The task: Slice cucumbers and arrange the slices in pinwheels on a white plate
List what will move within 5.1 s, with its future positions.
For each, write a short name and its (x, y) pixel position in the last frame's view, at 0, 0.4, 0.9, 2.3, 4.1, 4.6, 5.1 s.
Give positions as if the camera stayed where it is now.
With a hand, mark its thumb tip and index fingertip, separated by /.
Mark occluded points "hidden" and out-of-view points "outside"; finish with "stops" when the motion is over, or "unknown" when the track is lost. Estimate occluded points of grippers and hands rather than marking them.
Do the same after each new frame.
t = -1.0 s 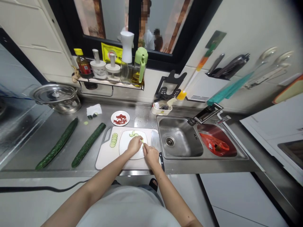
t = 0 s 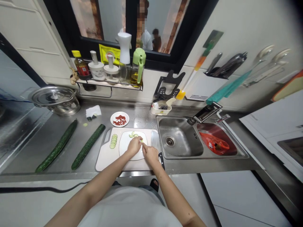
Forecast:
thin cucumber slice: hidden hidden hidden hidden (113, 145) (117, 144) (124, 144)
left hand: (140, 142)/(142, 140) (140, 142)/(142, 140) (140, 142)/(142, 140) (140, 145)/(143, 145) (112, 146)/(110, 144) (116, 142)/(114, 142) (124, 142)/(121, 138)
right hand: (144, 147)/(142, 144) (144, 147)/(143, 144) (144, 148)/(143, 144) (144, 148)/(144, 146) (146, 150)/(144, 147) (140, 147)/(139, 143) (126, 140)/(126, 141)

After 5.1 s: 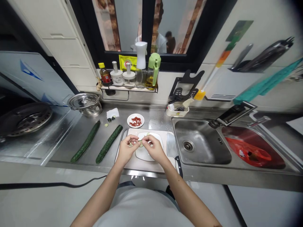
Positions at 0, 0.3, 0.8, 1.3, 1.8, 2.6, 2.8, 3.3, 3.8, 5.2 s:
thin cucumber slice: (141, 144) (145, 139) (144, 140) (144, 139) (142, 138) (145, 141) (146, 141) (155, 142) (156, 144) (157, 144)
left hand: (141, 142)/(138, 138) (138, 139)/(138, 140) (143, 137)/(145, 140) (144, 140)/(142, 134) (144, 140)/(137, 131) (145, 140)/(142, 130) (146, 140)/(144, 134) (152, 142)/(150, 142) (153, 145)/(153, 146) (155, 149)/(158, 147)
right hand: (143, 140)/(142, 141) (148, 136)/(148, 138) (148, 138)/(147, 140) (146, 141)/(146, 142) (145, 142)/(145, 144) (147, 141)/(147, 144) (148, 141)/(149, 143) (158, 143)/(158, 145) stops

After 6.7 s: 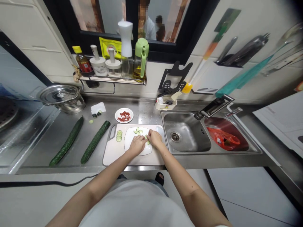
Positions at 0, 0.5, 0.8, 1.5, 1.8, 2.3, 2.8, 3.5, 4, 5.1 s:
left hand: (144, 143)/(148, 140) (144, 143)/(148, 140) (143, 143)/(148, 140) (144, 143)/(148, 140) (144, 142)/(148, 140) (143, 143)/(148, 140) (143, 144)/(147, 141) (143, 143)/(148, 141) (144, 143)/(147, 141) (133, 143)/(137, 140)
right hand: (148, 136)/(149, 135) (150, 141)/(150, 141) (150, 141)/(150, 140) (154, 138)/(153, 139) (154, 139)/(153, 139) (151, 140)/(151, 140) (150, 138)/(150, 138) (149, 138)/(150, 137) (149, 138)/(150, 138) (154, 139)/(153, 140)

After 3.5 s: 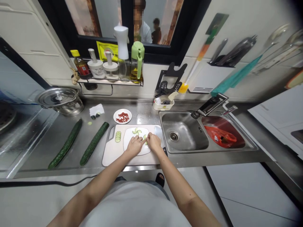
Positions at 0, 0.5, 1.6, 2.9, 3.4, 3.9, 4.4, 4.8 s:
thin cucumber slice: hidden hidden (117, 140) (117, 140) (121, 136) (127, 137) (132, 136) (133, 137)
left hand: (142, 143)/(146, 140) (142, 143)/(146, 141) (132, 143)/(136, 140) (116, 141)/(115, 139) (120, 135)/(119, 134) (128, 136)/(125, 132) (128, 133)/(130, 135) (131, 134)/(131, 132)
right hand: (148, 138)/(148, 137) (148, 138)/(148, 138) (152, 138)/(151, 139) (150, 140)/(148, 143) (141, 137)/(140, 136) (130, 134)/(129, 134) (135, 133)/(135, 135) (135, 137)/(135, 138)

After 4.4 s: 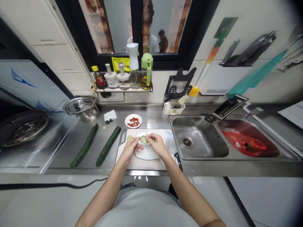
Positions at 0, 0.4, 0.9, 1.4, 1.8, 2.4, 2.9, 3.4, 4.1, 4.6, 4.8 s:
thin cucumber slice: (143, 139) (145, 141) (142, 140) (143, 141) (144, 142) (147, 148) (147, 152) stops
left hand: (140, 137)/(141, 139) (142, 138)/(142, 136) (143, 141)/(141, 134) (145, 143)/(141, 133) (145, 144)/(142, 134) (146, 147)/(146, 138) (146, 150)/(148, 144) (144, 151)/(147, 146) stops
right hand: (146, 137)/(146, 139) (146, 140)/(146, 142) (146, 143)/(145, 144) (146, 144)/(144, 146) (147, 146)/(145, 147) (148, 147)/(148, 149) (150, 152)/(148, 154) (150, 152)/(149, 154) (149, 154)/(148, 155) stops

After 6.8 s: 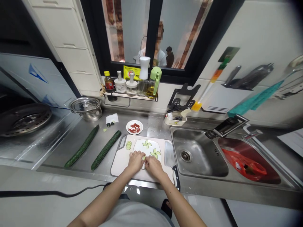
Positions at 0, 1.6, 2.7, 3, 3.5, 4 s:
thin cucumber slice: (128, 148) hidden (144, 147) (143, 148) (143, 146) (142, 145)
right hand: (147, 162)/(146, 162) (153, 157)/(151, 157) (146, 143)/(146, 146) (146, 145)/(146, 147) (146, 147)/(145, 149) (145, 148)/(144, 150)

